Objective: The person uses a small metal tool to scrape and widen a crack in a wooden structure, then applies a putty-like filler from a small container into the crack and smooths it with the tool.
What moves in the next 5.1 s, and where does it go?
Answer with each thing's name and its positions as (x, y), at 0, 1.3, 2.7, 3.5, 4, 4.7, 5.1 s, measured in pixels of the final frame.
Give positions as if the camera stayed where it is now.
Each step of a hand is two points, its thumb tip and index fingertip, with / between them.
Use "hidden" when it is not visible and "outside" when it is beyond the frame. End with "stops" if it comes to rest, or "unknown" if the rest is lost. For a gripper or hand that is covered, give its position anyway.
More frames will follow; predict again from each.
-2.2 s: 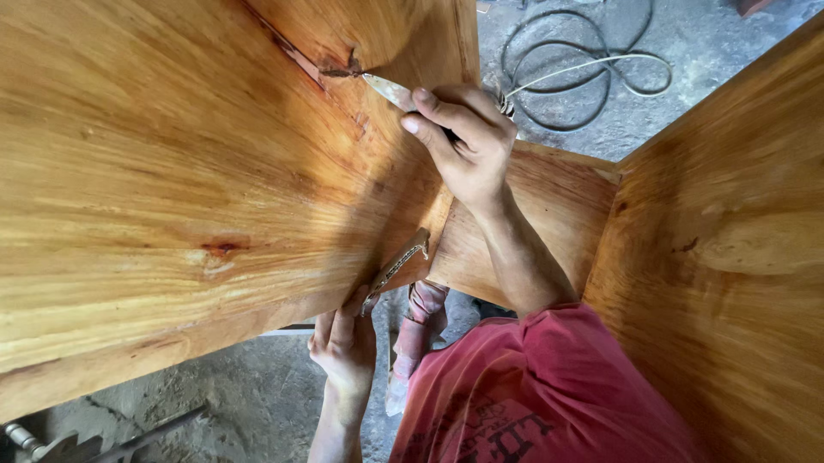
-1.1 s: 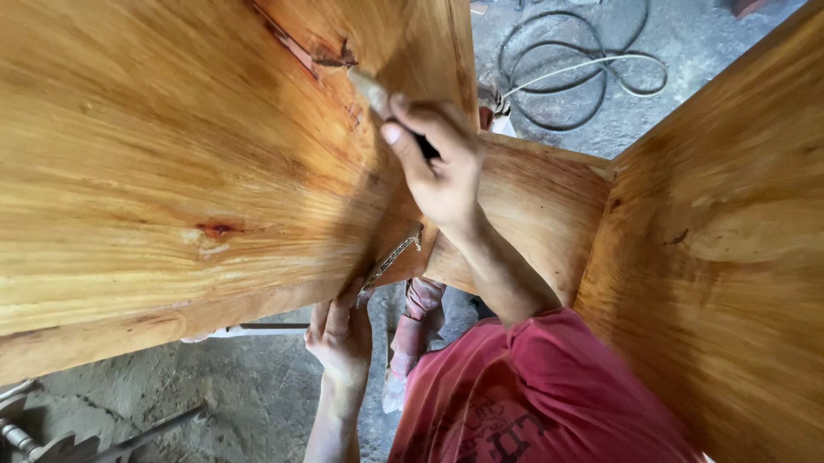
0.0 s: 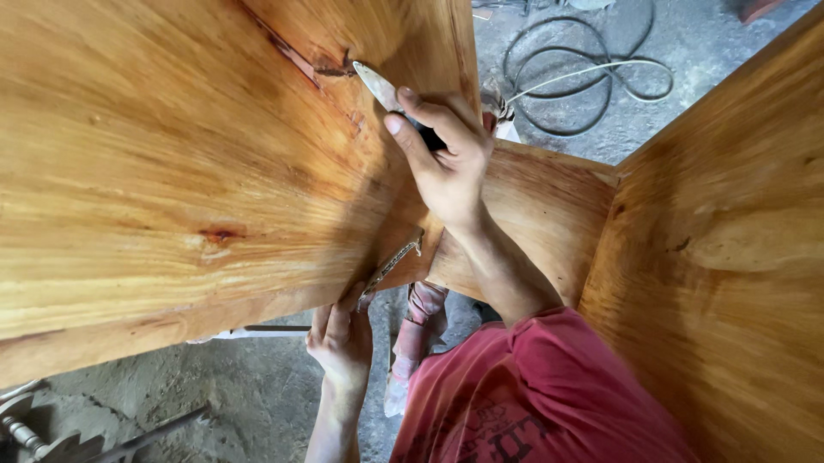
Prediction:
small knife with black handle: (398, 105) (404, 83) (396, 88) (422, 90) (388, 98) (395, 80) (385, 101)
right hand: (392, 120)/(402, 98) (395, 88)/(402, 67) (392, 101)/(401, 79) (413, 104)/(428, 92) (397, 114)/(398, 94) (405, 96)/(401, 81) (400, 121)/(391, 99)

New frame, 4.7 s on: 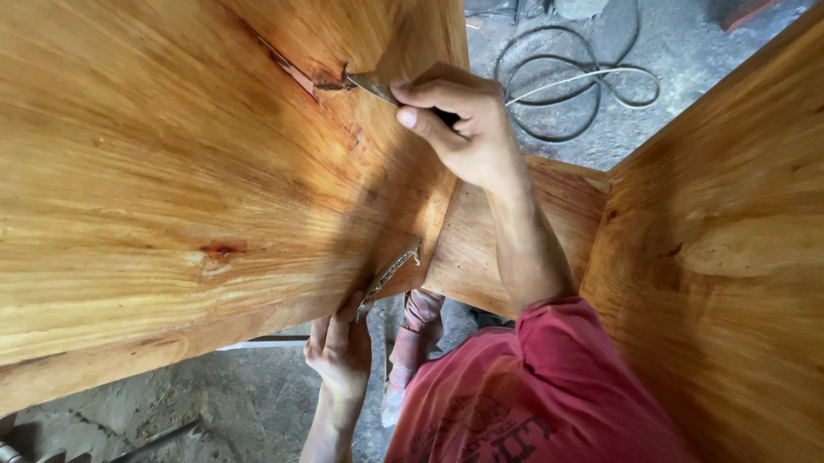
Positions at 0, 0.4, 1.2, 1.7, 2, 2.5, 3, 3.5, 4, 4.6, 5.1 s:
small knife with black handle: (395, 99) (386, 120) (389, 121) (384, 122) (383, 125) (380, 137) (397, 112) (399, 128) (392, 122) (397, 112) (391, 124)
right hand: (405, 115)/(401, 100) (400, 138)/(392, 117) (399, 136)/(395, 120) (394, 135)/(391, 120) (395, 139)/(389, 127) (383, 150)/(387, 133) (400, 127)/(401, 126) (402, 140)/(408, 118) (403, 133)/(394, 114) (405, 122)/(399, 102) (408, 133)/(392, 113)

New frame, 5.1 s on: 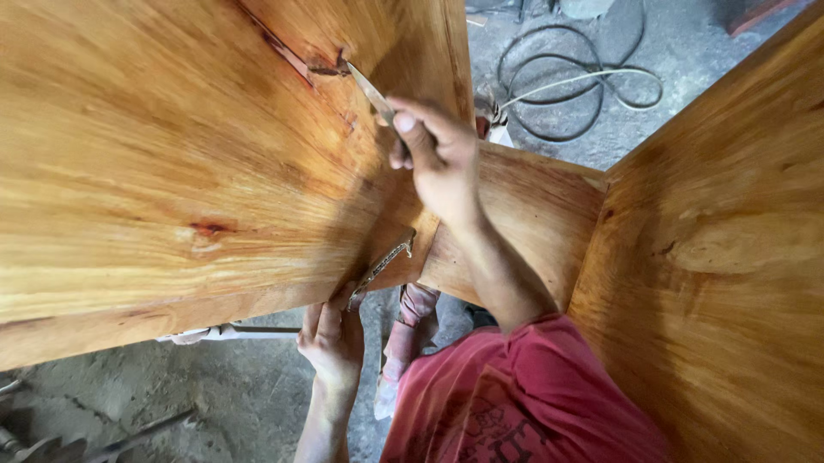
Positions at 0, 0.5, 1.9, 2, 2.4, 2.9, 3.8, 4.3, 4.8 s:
small knife with black handle: (385, 111) (383, 105) (384, 95) (384, 91) (380, 96) (383, 95) (405, 76) (391, 102) (391, 87)
right hand: (402, 120)/(386, 100) (397, 122)/(391, 103) (396, 108)/(397, 90) (394, 104)/(396, 87) (394, 110)/(394, 99) (394, 105)/(394, 91) (416, 91)/(409, 82) (403, 113)/(403, 97) (397, 98)/(401, 91)

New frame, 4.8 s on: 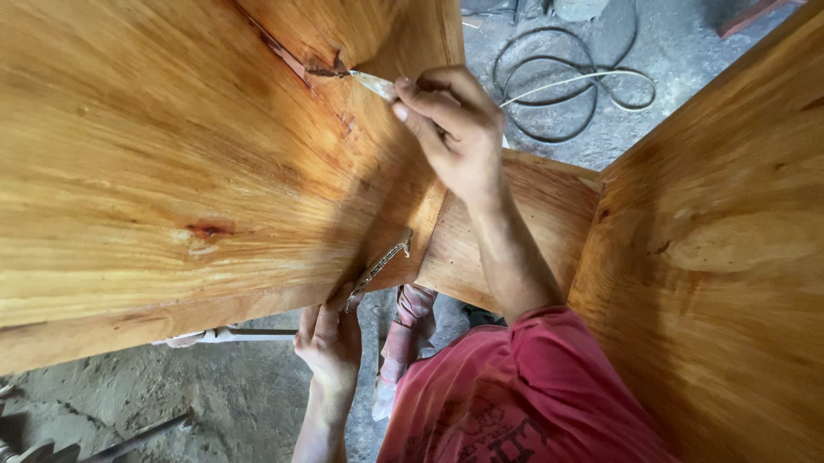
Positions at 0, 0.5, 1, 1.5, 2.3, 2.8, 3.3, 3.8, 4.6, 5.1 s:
small knife with black handle: (390, 91) (394, 79) (393, 98) (402, 77) (392, 100) (392, 98) (411, 76) (397, 97) (384, 87) (386, 85)
right hand: (396, 102)/(400, 95) (401, 82)/(410, 80) (396, 110)/(401, 94) (404, 89)/(406, 81) (391, 111)/(393, 87) (390, 111)/(393, 93) (408, 85)/(405, 75) (395, 107)/(407, 85) (392, 96)/(393, 94) (392, 95)/(394, 94)

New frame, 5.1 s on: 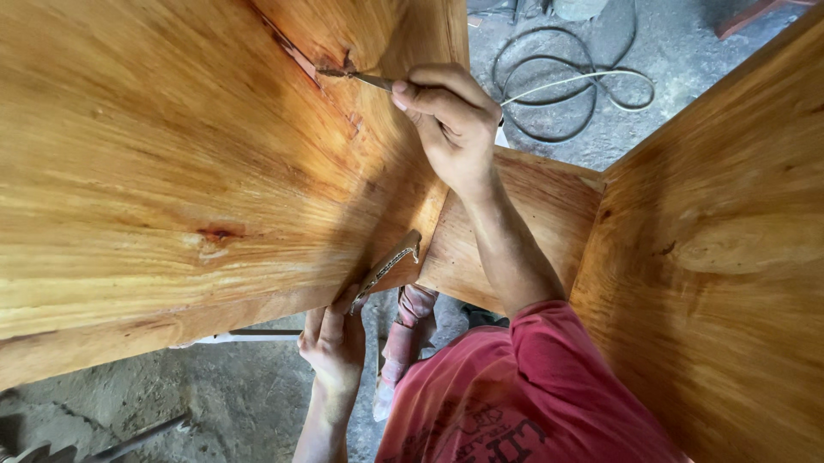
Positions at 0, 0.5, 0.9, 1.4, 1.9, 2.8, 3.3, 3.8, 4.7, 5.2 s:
small knife with black handle: (390, 85) (375, 88) (439, 112) (455, 137) (441, 146) (389, 78) (391, 79) (394, 77) (398, 87) (386, 82)
cardboard scrap with putty: (388, 266) (391, 265) (386, 266) (380, 280) (278, 360) hidden hidden hidden hidden hidden
left hand: (354, 295)/(350, 285) (354, 296)/(354, 288) (362, 299)/(353, 290) (355, 320)/(350, 294) (264, 391)/(286, 386) (258, 267)/(244, 252) (254, 273)/(248, 255) (287, 264)/(262, 254) (274, 266)/(243, 247) (299, 260)/(261, 249)
right hand: (396, 96)/(399, 95) (385, 99)/(394, 104) (437, 122)/(445, 116) (454, 148)/(461, 140) (443, 158)/(450, 147) (407, 92)/(401, 81) (407, 92)/(402, 82) (408, 86)/(403, 80) (414, 106)/(411, 96) (398, 97)/(394, 86)

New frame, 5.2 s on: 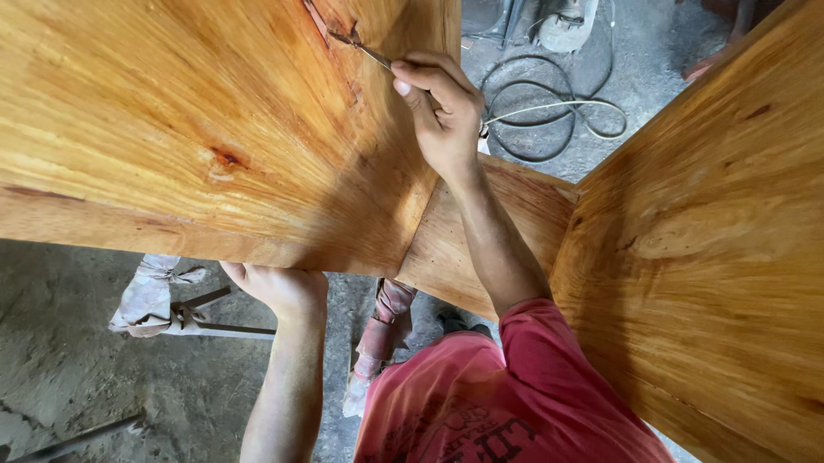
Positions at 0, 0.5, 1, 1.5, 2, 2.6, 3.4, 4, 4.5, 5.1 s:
small knife with black handle: (389, 66) (395, 67) (393, 75) (409, 86) (384, 74) (381, 66) (376, 73) (375, 68) (394, 53) (378, 63)
left hand: (292, 228)/(258, 213) (278, 234)/(253, 222) (253, 248)/(244, 234) (240, 236)/(222, 211) (239, 233)/(224, 213) (245, 236)/(239, 209) (238, 235)/(227, 214) (261, 231)/(232, 215) (242, 236)/(229, 216) (245, 236)/(235, 213)
right hand: (398, 81)/(396, 69) (407, 76)/(403, 66) (426, 101)/(399, 82) (398, 79)/(397, 76) (384, 88)/(381, 78) (390, 80)/(385, 72) (382, 89)/(382, 78) (384, 87)/(383, 77) (405, 69)/(401, 57) (383, 79)/(383, 66)

